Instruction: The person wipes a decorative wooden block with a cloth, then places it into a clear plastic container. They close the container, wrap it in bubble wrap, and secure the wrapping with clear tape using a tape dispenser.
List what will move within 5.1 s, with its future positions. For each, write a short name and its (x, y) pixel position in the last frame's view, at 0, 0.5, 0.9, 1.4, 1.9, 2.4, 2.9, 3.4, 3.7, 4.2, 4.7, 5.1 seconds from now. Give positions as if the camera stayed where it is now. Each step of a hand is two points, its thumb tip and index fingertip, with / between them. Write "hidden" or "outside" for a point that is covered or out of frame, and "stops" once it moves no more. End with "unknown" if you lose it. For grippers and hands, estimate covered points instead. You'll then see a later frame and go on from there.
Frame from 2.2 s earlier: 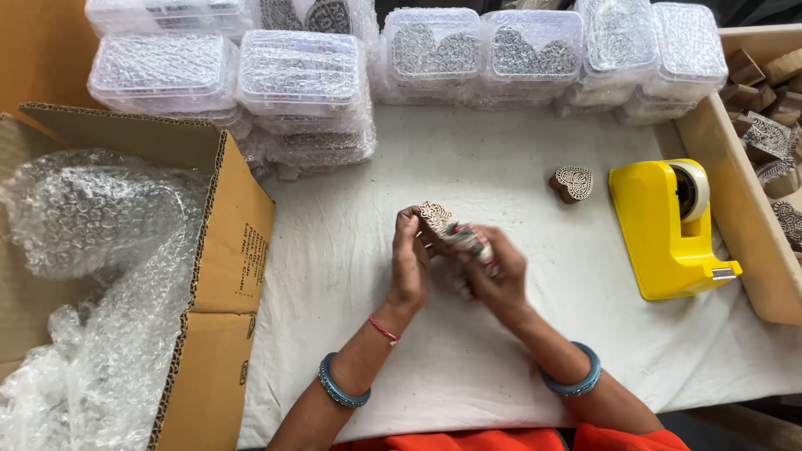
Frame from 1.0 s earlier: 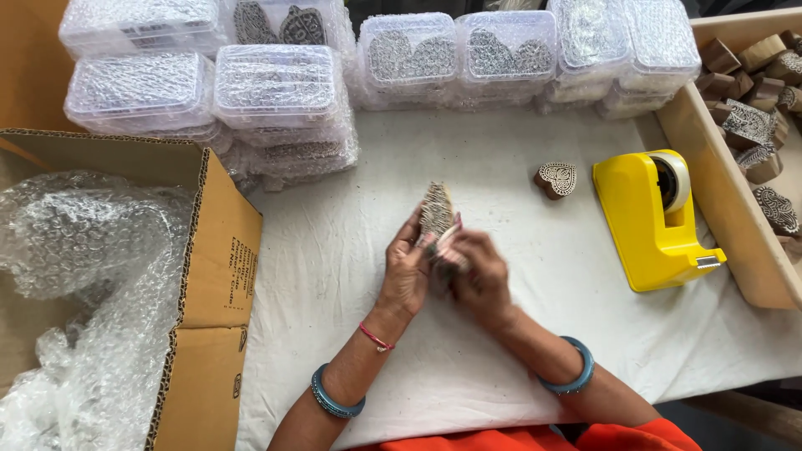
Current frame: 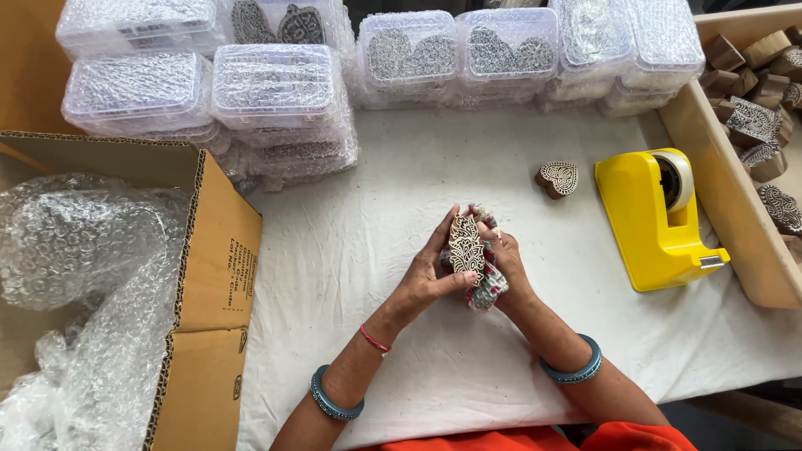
oblong carved wooden block: (465, 248) (426, 250) (440, 240) (449, 227) (459, 243) (442, 237) (419, 224) (455, 235) (450, 224) (445, 219) (435, 208) (441, 211)
pink, green and white knitted cloth: (486, 269) (453, 266) (486, 246) (467, 242) (479, 249) (468, 247) (493, 238) (497, 246) (507, 228) (455, 250) (480, 244) (456, 249)
left hand: (474, 279)/(458, 207) (418, 224)/(425, 217) (424, 226)/(429, 213) (437, 237)/(431, 230) (450, 244)/(445, 217) (440, 238)/(431, 211) (416, 226)/(395, 206) (450, 246)/(447, 224) (444, 241)/(432, 228) (439, 241)/(428, 227) (424, 230)/(425, 224) (424, 230)/(431, 228)
right hand: (485, 224)/(467, 228) (433, 274)/(434, 236) (471, 228)/(474, 208) (458, 236)/(468, 207) (470, 228)/(473, 223) (444, 267)/(454, 216) (486, 226)/(493, 223) (483, 229)/(487, 223) (507, 212)/(514, 206) (458, 256)/(444, 234) (484, 234)/(477, 211) (460, 251)/(451, 227)

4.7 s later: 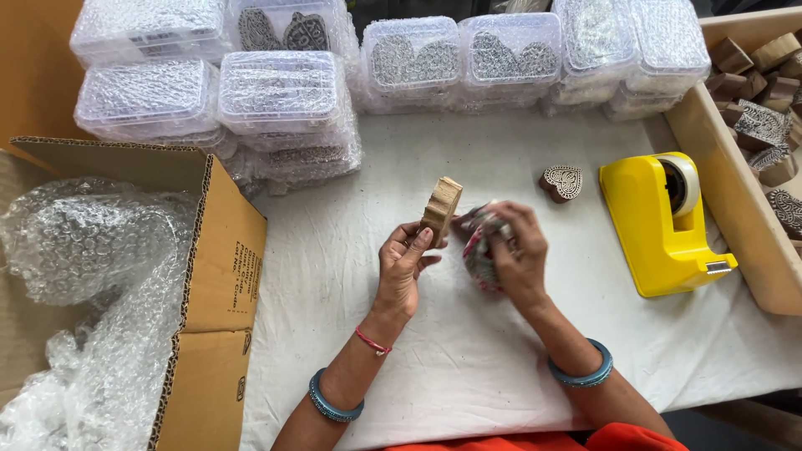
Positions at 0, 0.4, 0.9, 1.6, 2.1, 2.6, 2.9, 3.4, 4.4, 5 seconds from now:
oblong carved wooden block: (439, 210) (444, 214) (459, 231) (456, 241) (411, 219) (442, 231) (451, 232) (439, 210) (536, 190) (522, 191)
pink, green and white knitted cloth: (484, 247) (464, 251) (479, 264) (476, 265) (455, 279) (474, 261) (482, 258) (450, 280) (537, 294) (477, 278)
left hand: (427, 232)/(429, 226) (427, 233)/(434, 230) (461, 261)/(453, 246) (440, 239)/(447, 230) (396, 221)/(406, 218) (419, 228)/(434, 230) (429, 231)/(432, 226) (433, 232)/(422, 218) (544, 207)/(521, 207) unknown
right hand: (488, 237)/(481, 214) (463, 254)/(454, 230) (472, 236)/(471, 207) (471, 234)/(464, 229) (455, 280)/(439, 255) (460, 245)/(470, 218) (477, 230)/(476, 221) (452, 270)/(445, 243) (435, 317)/(438, 310) (438, 291)/(432, 269)

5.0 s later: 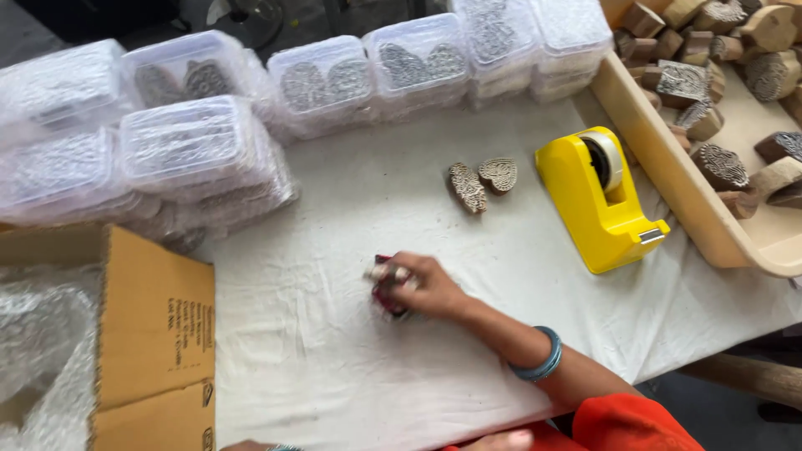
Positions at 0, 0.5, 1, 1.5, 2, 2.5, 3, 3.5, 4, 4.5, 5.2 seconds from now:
pink, green and white knitted cloth: (391, 286) (372, 297) (480, 253) (524, 282) stops
small bubble wrap sheet: (38, 319) (38, 319) (57, 316) (75, 313) (49, 334) (82, 233) (359, 190) (374, 240) (391, 246) (377, 238) (409, 244)
right hand: (392, 298)/(383, 278) (391, 272)/(389, 260) (489, 256)/(473, 225) (359, 303)/(348, 273) (43, 340)/(6, 281) (55, 163)/(46, 176) (347, 134)/(351, 141) (430, 217)/(417, 213) (437, 240)/(424, 209) (463, 231)/(448, 201) (450, 235)/(434, 216)

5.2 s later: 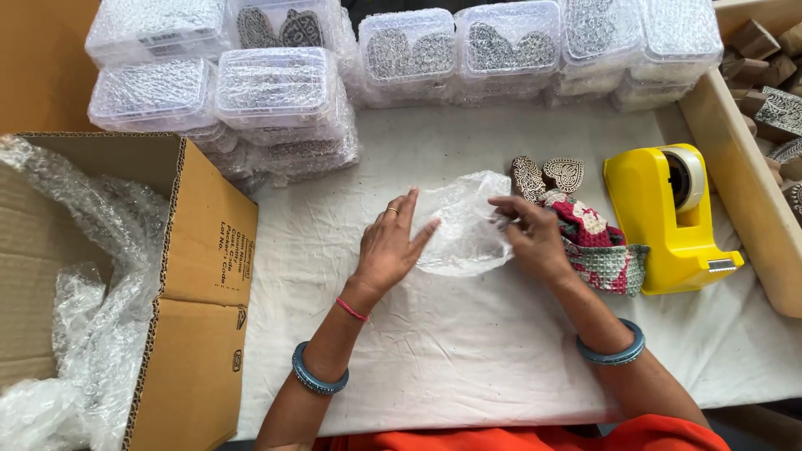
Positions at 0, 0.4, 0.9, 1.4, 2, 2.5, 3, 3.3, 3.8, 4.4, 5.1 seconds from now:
small bubble wrap sheet: (457, 227) (463, 237) (465, 242) (464, 241) (505, 274) (484, 265) (470, 278) (465, 288) (468, 289) (461, 287) (418, 275)
left hand: (436, 222)/(410, 186) (442, 215)/(422, 183) (382, 174)/(378, 177) (368, 220)/(382, 179) (499, 303)/(483, 252) (441, 244)/(450, 226) (421, 215)/(429, 238) (394, 220)/(391, 201) (431, 209)/(423, 205) (433, 259)/(414, 208) (344, 246)/(347, 216)
right hand: (504, 222)/(492, 201) (530, 227)/(518, 215) (554, 207)/(537, 197) (543, 212)/(527, 203) (526, 218)/(518, 212) (545, 223)/(522, 211) (485, 242)/(481, 231) (455, 253)/(455, 222) (460, 249)/(460, 221) (459, 246)/(467, 214) (433, 277)/(441, 234)

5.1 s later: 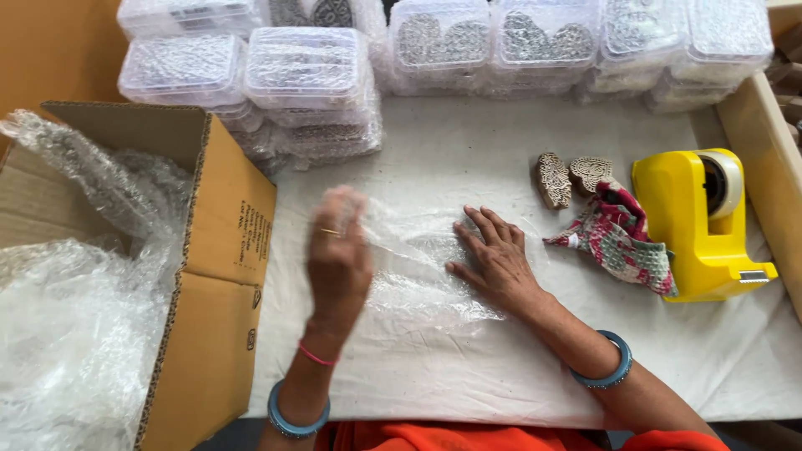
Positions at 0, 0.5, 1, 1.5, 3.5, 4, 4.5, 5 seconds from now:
pink, green and white knitted cloth: (619, 241) (619, 241) (619, 241) (619, 241) (619, 241) (619, 241) (600, 219) (495, 183)
small bubble wrap sheet: (432, 266) (321, 233) (278, 250) (323, 215) hidden (290, 265) stops
clear lidded plastic container: hidden hidden hidden hidden hidden (498, 139) (470, 192) (456, 200)
left hand: (360, 232)/(365, 203) (343, 290)/(325, 244) outside outside unknown
right hand: (446, 268)/(457, 226) (363, 206)/(347, 186) (303, 227)/(299, 210) (356, 227)/(350, 212) (404, 230)/(407, 229) (350, 317)/(340, 298) (585, 244)/(608, 198) (486, 205)/(485, 173)

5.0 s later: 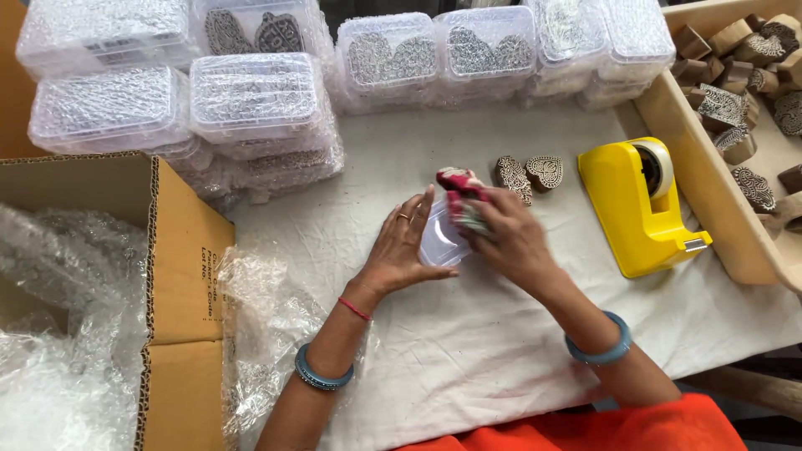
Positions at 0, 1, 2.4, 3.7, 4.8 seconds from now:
pink, green and white knitted cloth: (466, 203) (611, 254) (594, 253) stops
clear lidded plastic container: (445, 231) (463, 221) (441, 186) (433, 208) (441, 212)
left hand: (455, 265)/(425, 184) (457, 271)/(415, 180) (395, 201)/(400, 190) (426, 228)/(390, 173) (448, 252)/(391, 166)
right hand: (478, 233)/(474, 202) (526, 253)/(540, 208) (437, 230)/(450, 192) (450, 223)/(454, 197) (434, 245)/(433, 222)

